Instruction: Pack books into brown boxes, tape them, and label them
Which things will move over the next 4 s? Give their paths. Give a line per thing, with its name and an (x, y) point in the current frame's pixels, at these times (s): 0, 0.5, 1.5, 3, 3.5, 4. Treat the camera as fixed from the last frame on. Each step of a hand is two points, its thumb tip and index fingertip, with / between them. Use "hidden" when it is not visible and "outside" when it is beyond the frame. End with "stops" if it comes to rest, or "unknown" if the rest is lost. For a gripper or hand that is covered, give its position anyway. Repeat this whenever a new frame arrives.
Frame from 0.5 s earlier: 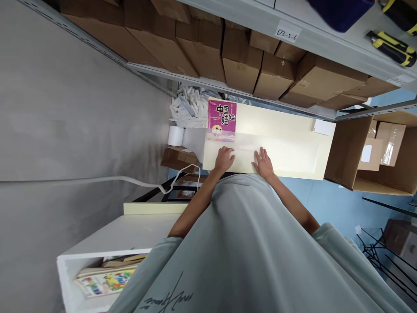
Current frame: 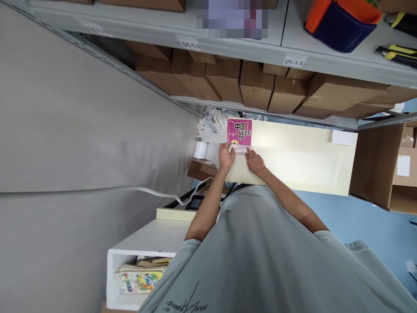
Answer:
pink book: (240, 136) (258, 147) (302, 174) (319, 170) (320, 171) (324, 171)
white foam wrapping sheet: (267, 163) (267, 163) (267, 163) (267, 163) (291, 168) (304, 170)
right hand: (249, 161)/(245, 153) (248, 164)/(244, 154) (308, 178)/(305, 176) (326, 174)/(323, 173) (330, 174)/(326, 175) (333, 174)/(330, 175)

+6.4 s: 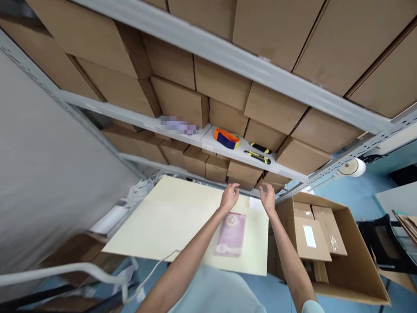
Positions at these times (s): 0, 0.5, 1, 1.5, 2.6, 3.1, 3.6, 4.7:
yellow and black utility knife: (258, 156) (253, 155) (246, 202) (244, 225) (224, 224) (220, 240) (214, 277) (256, 153)
left hand: (237, 189)/(240, 186) (248, 173)/(252, 170) (223, 223)/(225, 219) (223, 234)/(223, 231) (222, 216)/(220, 220) (223, 216)/(221, 220) unknown
right hand: (261, 187)/(260, 184) (257, 161)/(258, 154) (245, 210)/(247, 207) (240, 232)/(244, 229) (224, 232)/(229, 220) (218, 254)/(224, 237) (215, 293)/(220, 271) (260, 158)/(258, 155)

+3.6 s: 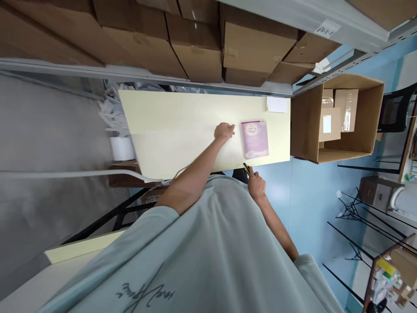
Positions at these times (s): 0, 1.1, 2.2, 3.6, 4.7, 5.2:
pink book: (255, 139) (255, 139) (252, 139) (236, 145) (154, 183) (155, 168)
white foam wrapping sheet: (254, 139) (254, 139) (250, 139) (234, 144) (162, 180) (161, 166)
yellow and black utility knife: (248, 171) outside outside stops
right hand: (252, 179)/(250, 166) outside unknown

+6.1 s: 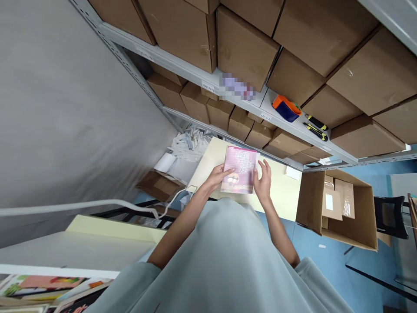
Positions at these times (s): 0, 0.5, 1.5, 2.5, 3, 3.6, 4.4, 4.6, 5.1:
pink book: (239, 170) (237, 171) (221, 157) stops
white foam wrapping sheet: (239, 170) (237, 171) (221, 158) stops
left hand: (236, 169)/(236, 166) (232, 169)/(232, 167) (214, 155)/(214, 150) (152, 269)/(142, 258) outside outside outside unknown
right hand: (255, 169)/(258, 161) (244, 166)/(252, 158) unknown

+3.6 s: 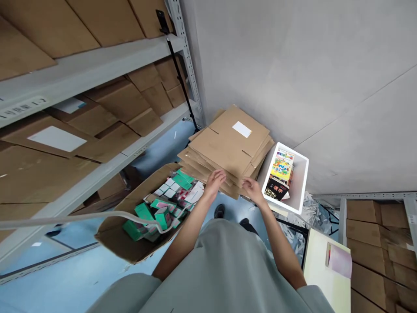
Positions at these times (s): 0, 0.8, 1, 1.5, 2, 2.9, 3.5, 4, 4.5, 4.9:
brown cardboard box with white label: (231, 142) (228, 135) (232, 129) (305, 157) (365, 292) outside outside outside outside outside
left hand: (224, 174)/(221, 171) (224, 154)/(220, 159) (228, 148)/(223, 150) (266, 158)/(263, 157) (350, 241)/(343, 227) outside outside outside outside outside
right hand: (242, 182)/(239, 179) (232, 178)/(234, 166) (238, 176)/(240, 165) (364, 229)/(372, 226) outside outside outside outside outside outside

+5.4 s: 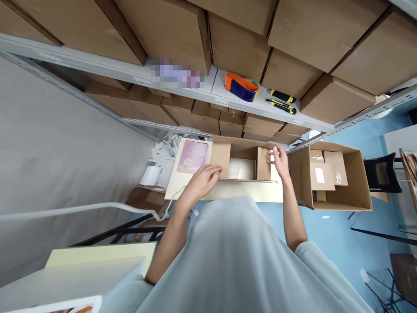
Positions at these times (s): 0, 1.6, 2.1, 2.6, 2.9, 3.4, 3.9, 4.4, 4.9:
brown cardboard box with white label: (241, 160) (243, 164) (240, 165) (238, 166) (234, 168) (236, 177) stops
orange and blue tape dispenser: (241, 87) (241, 87) (241, 87) (241, 87) (241, 87) (236, 85) (241, 107) (253, 151) (242, 172)
left hand: (218, 172)/(225, 171) (222, 162)/(220, 156) (221, 163)/(222, 155) (222, 164)/(224, 156) (221, 157)/(223, 150) (227, 116)/(237, 104) (223, 134)/(224, 129) (236, 170)/(238, 167) (214, 173)/(217, 160)
right hand: (274, 148)/(271, 145) (265, 167)/(266, 160) (265, 167)/(266, 160) (265, 170)/(266, 164) (262, 157)/(266, 148) (239, 95)/(241, 87) (236, 118)/(238, 116) (240, 170)/(240, 161) (242, 187)/(241, 183)

